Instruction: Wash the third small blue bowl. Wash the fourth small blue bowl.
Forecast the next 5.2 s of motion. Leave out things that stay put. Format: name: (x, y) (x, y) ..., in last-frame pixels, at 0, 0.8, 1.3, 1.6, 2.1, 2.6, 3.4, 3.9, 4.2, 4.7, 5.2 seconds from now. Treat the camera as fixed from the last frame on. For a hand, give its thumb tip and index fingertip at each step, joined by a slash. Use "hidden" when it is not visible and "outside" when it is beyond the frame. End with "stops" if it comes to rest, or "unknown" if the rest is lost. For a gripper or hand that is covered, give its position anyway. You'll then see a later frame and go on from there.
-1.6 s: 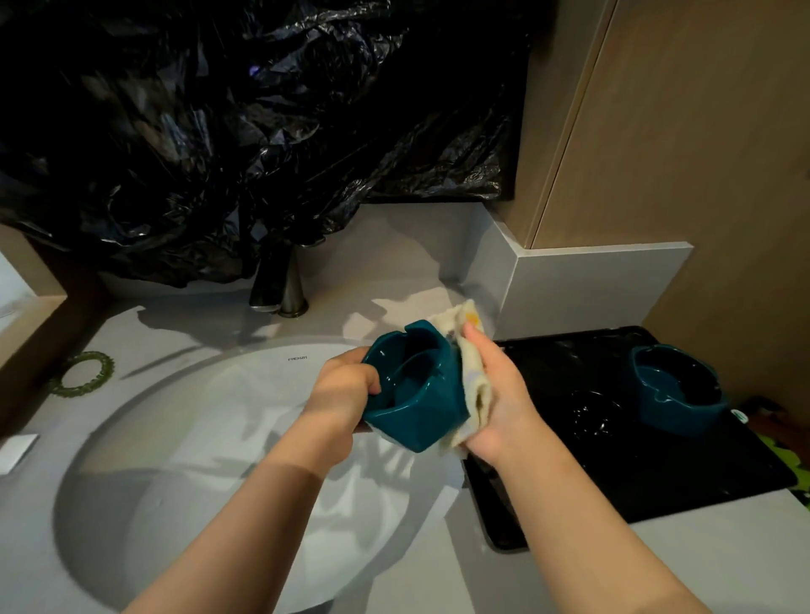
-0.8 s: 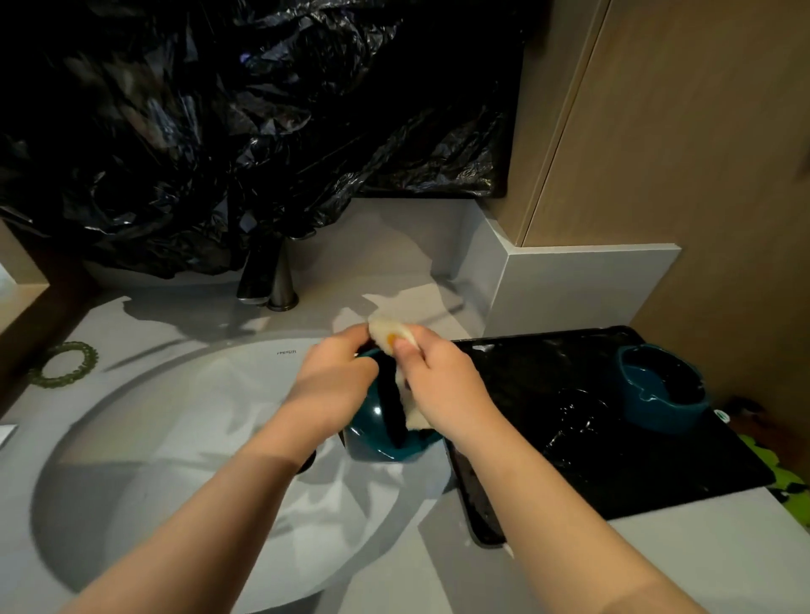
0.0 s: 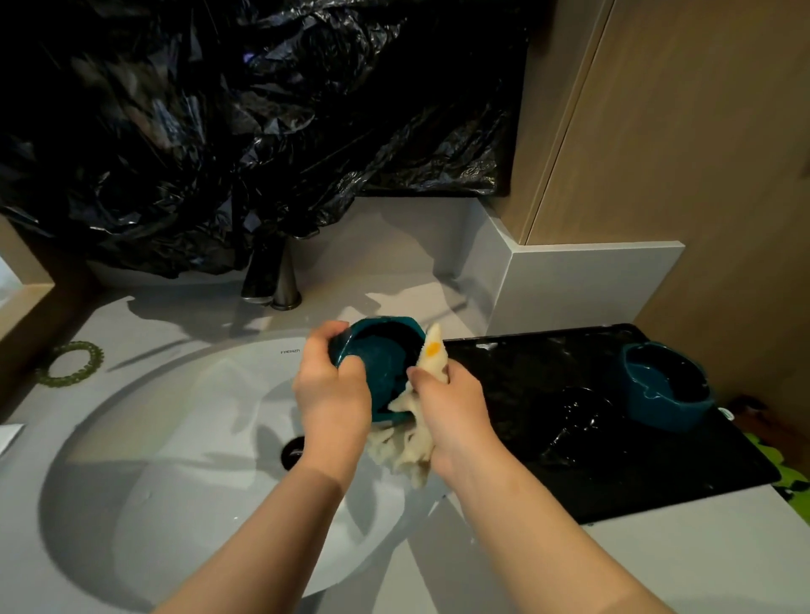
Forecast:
teal faceted ceramic bowl: (377, 366) (397, 354) (367, 362) (399, 365) (398, 361) (483, 352) (506, 356) (487, 362) stops
blue faceted ceramic bowl: (666, 386) (666, 386) (666, 386) (666, 386) (666, 386) (666, 386) (666, 386) (666, 386) (658, 387) (645, 389) (626, 322)
cream spotted cloth: (413, 411) (448, 361) (429, 407) (442, 409) (484, 421) (623, 353) (607, 385) (603, 388) (668, 364) (716, 383) (695, 314)
left hand: (349, 363)/(353, 318) (391, 371)/(371, 344) (341, 371)/(348, 352) (367, 369)/(373, 361) (366, 358)/(371, 347) (448, 336)/(447, 333) (542, 381)/(494, 355) (505, 394)/(484, 374) (584, 327)/(579, 329) (611, 370)/(594, 362) (582, 312)/(592, 293)
right hand: (408, 372)/(408, 359) (436, 348)/(431, 341) (438, 348)/(411, 359) (442, 334)/(389, 337) (480, 359)/(459, 381) (624, 306)/(612, 326) (600, 347)/(589, 360) (595, 351)/(585, 363) (664, 324)/(659, 345) (723, 350)/(710, 360) (710, 275)/(688, 284)

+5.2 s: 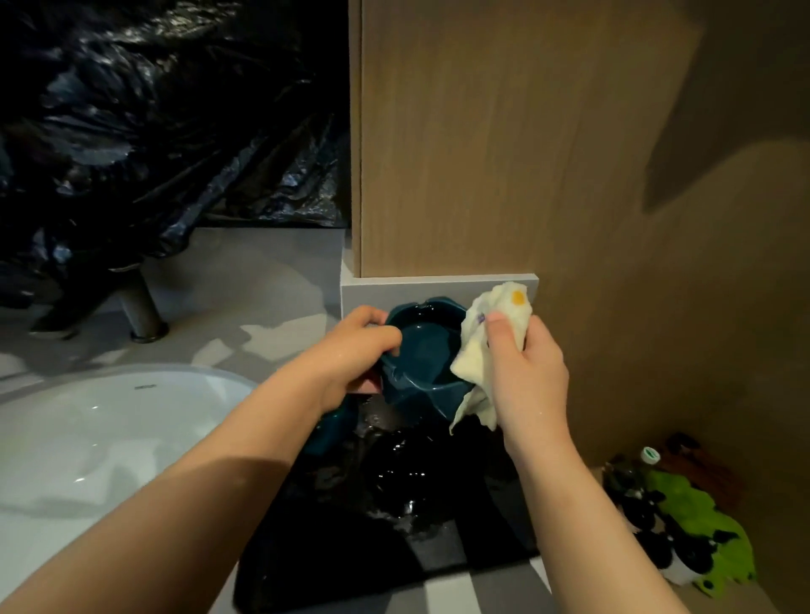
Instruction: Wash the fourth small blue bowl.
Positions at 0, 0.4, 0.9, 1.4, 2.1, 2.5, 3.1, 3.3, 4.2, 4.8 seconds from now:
blue faceted ceramic bowl: (425, 358) (188, 398) (1, 386) (50, 361) (84, 427) (49, 429) (70, 472) (57, 445) (84, 419) (66, 407)
cream spotted cloth: (485, 351) (273, 400) (176, 432) (206, 418) (166, 377) (107, 356) (102, 394) (171, 385) (194, 401) (193, 398)
left hand: (394, 347)/(402, 327) (183, 378)/(182, 354) (41, 385)/(16, 320) (85, 384)/(66, 314) (102, 399)/(100, 368) (53, 397)/(93, 363) (97, 417)/(121, 379) (94, 407)/(87, 351) (103, 405)/(122, 340) (88, 415)/(101, 341)
right hand: (495, 310)/(480, 319) (284, 351)/(269, 362) (197, 372)/(180, 401) (231, 365)/(201, 391) (181, 349)/(178, 360) (109, 367)/(94, 331) (107, 386)/(94, 339) (169, 388)/(185, 374) (191, 402)/(185, 399) (190, 399)/(196, 380)

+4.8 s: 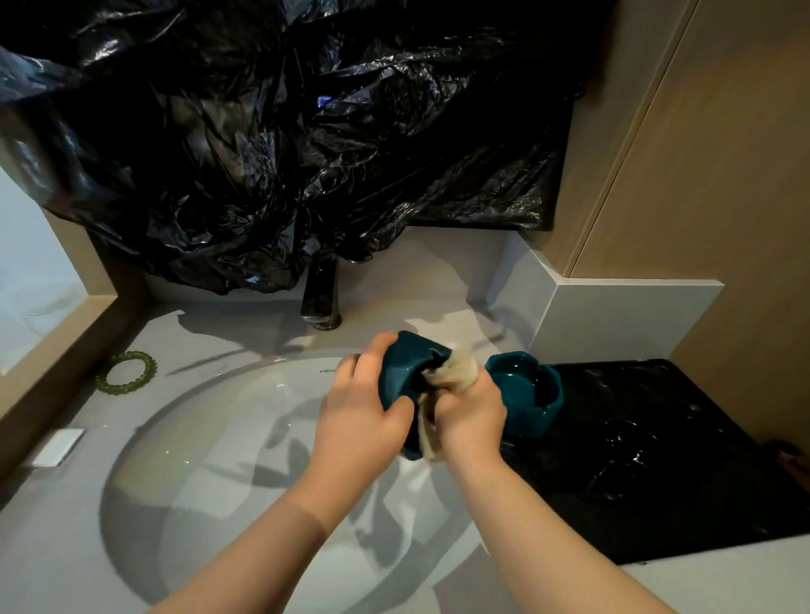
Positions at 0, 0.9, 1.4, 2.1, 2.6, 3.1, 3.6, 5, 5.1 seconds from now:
blue faceted ceramic bowl: (411, 384) (414, 422) (421, 444) (429, 453) (420, 451) (413, 404) (427, 388) (433, 379) (429, 379)
cream spotted cloth: (445, 382) (434, 382) (415, 368) (408, 386) (420, 390) (438, 417) (445, 414) (456, 398) (468, 371)
left hand: (407, 392)/(404, 327) (403, 395)/(388, 336) (410, 386)/(406, 334) (418, 409)/(408, 353) (421, 430)/(402, 367) (399, 400)/(389, 348) (413, 392)/(412, 330) (432, 400)/(417, 347) (425, 406)/(414, 354)
right hand: (446, 383)/(442, 366) (442, 386)/(430, 365) (430, 372)/(418, 338) (413, 390)/(389, 367) (432, 391)/(421, 367) (430, 422)/(428, 414) (427, 416)/(415, 403) (452, 392)/(440, 379) (458, 384)/(462, 354)

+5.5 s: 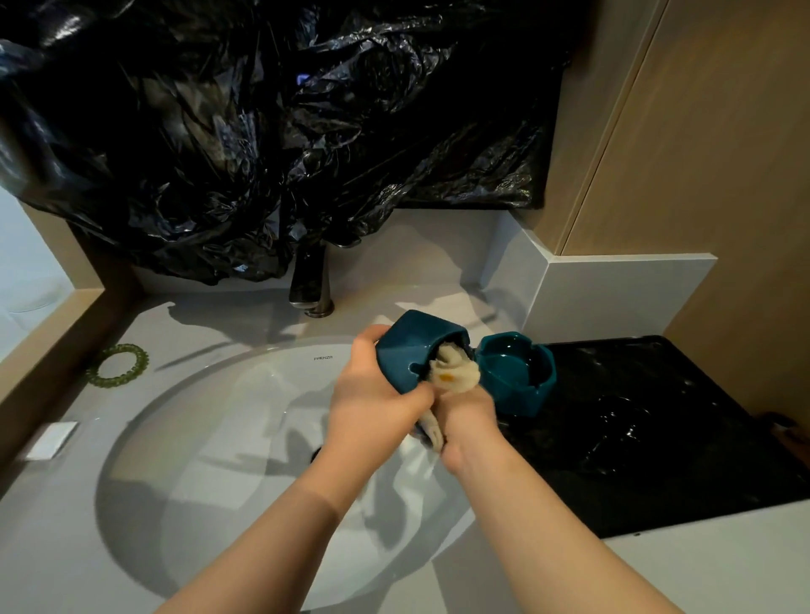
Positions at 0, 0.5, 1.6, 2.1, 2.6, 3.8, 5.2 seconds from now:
blue faceted ceramic bowl: (419, 356) (384, 431) (380, 428) (376, 413) (371, 411) (373, 399) (402, 419)
cream spotted cloth: (449, 377) (410, 390) (399, 444) (392, 408) (375, 384) (399, 362) (408, 376)
left hand: (429, 381)/(398, 328) (371, 368)/(418, 381) (385, 366)/(419, 384) (378, 347)/(414, 368) (363, 347)/(412, 367) (371, 340)/(400, 354) (406, 411)/(399, 377)
right hand: (426, 385)/(424, 369) (402, 378)/(419, 352) (408, 444)/(423, 449) (379, 424)/(362, 418) (381, 375)/(372, 382) (394, 401)/(377, 380) (432, 367)/(426, 355)

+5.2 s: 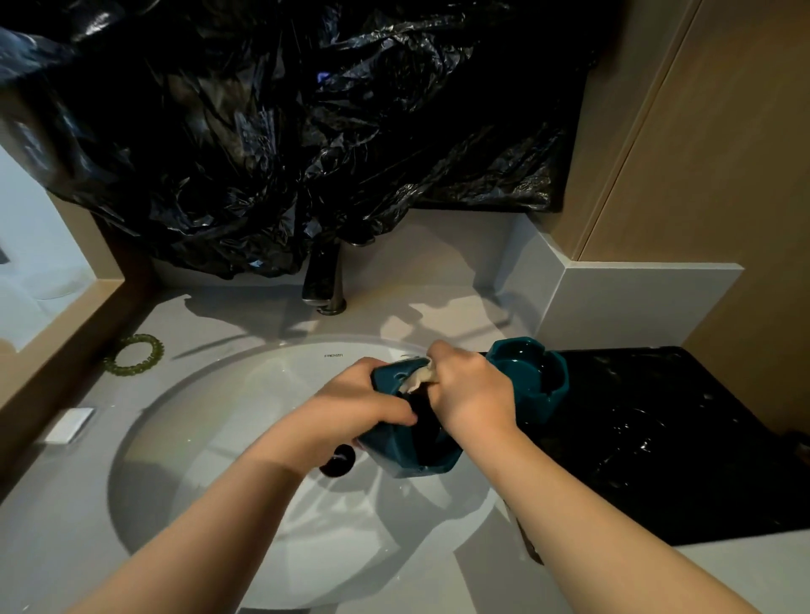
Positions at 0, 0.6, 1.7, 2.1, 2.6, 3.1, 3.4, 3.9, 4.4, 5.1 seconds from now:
blue faceted ceramic bowl: (410, 420) (417, 369) (415, 360) (412, 340) (408, 409) (386, 424) (413, 417) (403, 408) (410, 383) (399, 388)
cream spotted cloth: (418, 377) (438, 400) (444, 357) (437, 387) (447, 393) (423, 381) (432, 345) (416, 344) (468, 379) (395, 312)
left hand: (414, 413)/(409, 377) (417, 400)/(401, 341) (415, 370)/(389, 323) (402, 344)/(370, 314) (425, 449)/(392, 447) (398, 366)/(398, 402) (419, 379)/(405, 413) (403, 358)/(395, 398) (361, 332)/(404, 341) (378, 329)/(412, 338)
right hand: (442, 369)/(436, 356) (445, 386)/(425, 377) (457, 356)/(448, 324) (425, 382)/(421, 359) (440, 400)/(436, 381) (424, 362)/(421, 350) (428, 322)/(437, 305) (410, 328)/(398, 338) (444, 331)/(426, 344) (415, 307)/(393, 278)

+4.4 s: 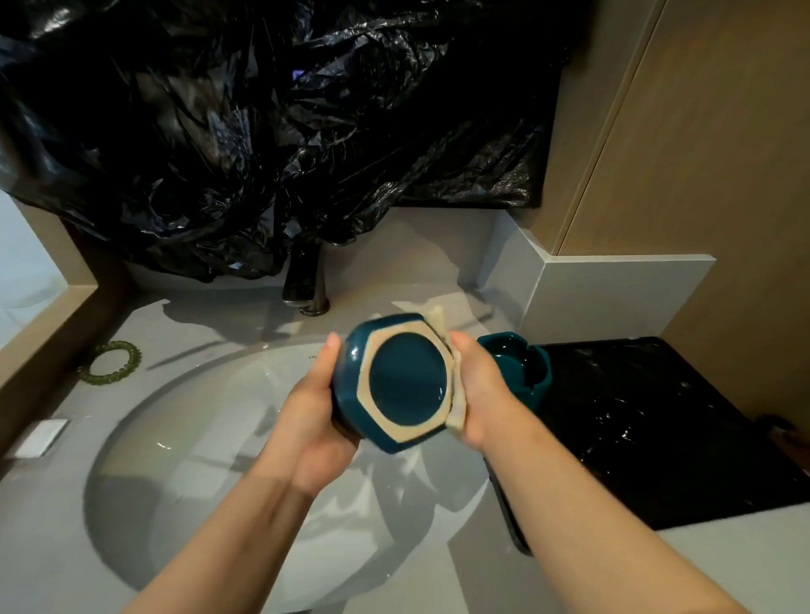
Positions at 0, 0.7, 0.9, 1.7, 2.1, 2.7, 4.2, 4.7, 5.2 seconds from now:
blue faceted ceramic bowl: (394, 382) (384, 388) (381, 380) (371, 397) (367, 350) (365, 394) (555, 332) (608, 346) (593, 360)
cream spotted cloth: (452, 376) (377, 311) (400, 333) (352, 335) (404, 357) (385, 331) (662, 388) (684, 403) (675, 419)
left hand: (344, 332)/(388, 340) (361, 329)/(395, 337) (361, 323)/(392, 333) (359, 337)/(390, 332) (337, 327)/(388, 327) (368, 334)/(390, 342) (600, 365)/(551, 350) (646, 376)/(607, 364) (623, 389)/(593, 381)
right hand: (427, 329)/(409, 342) (396, 306)/(374, 277) (386, 304)/(369, 292) (364, 329)/(338, 323) (414, 344)/(413, 307) (379, 342)/(378, 297) (683, 341)/(658, 345) (683, 359)/(667, 366) (662, 376)/(653, 389)

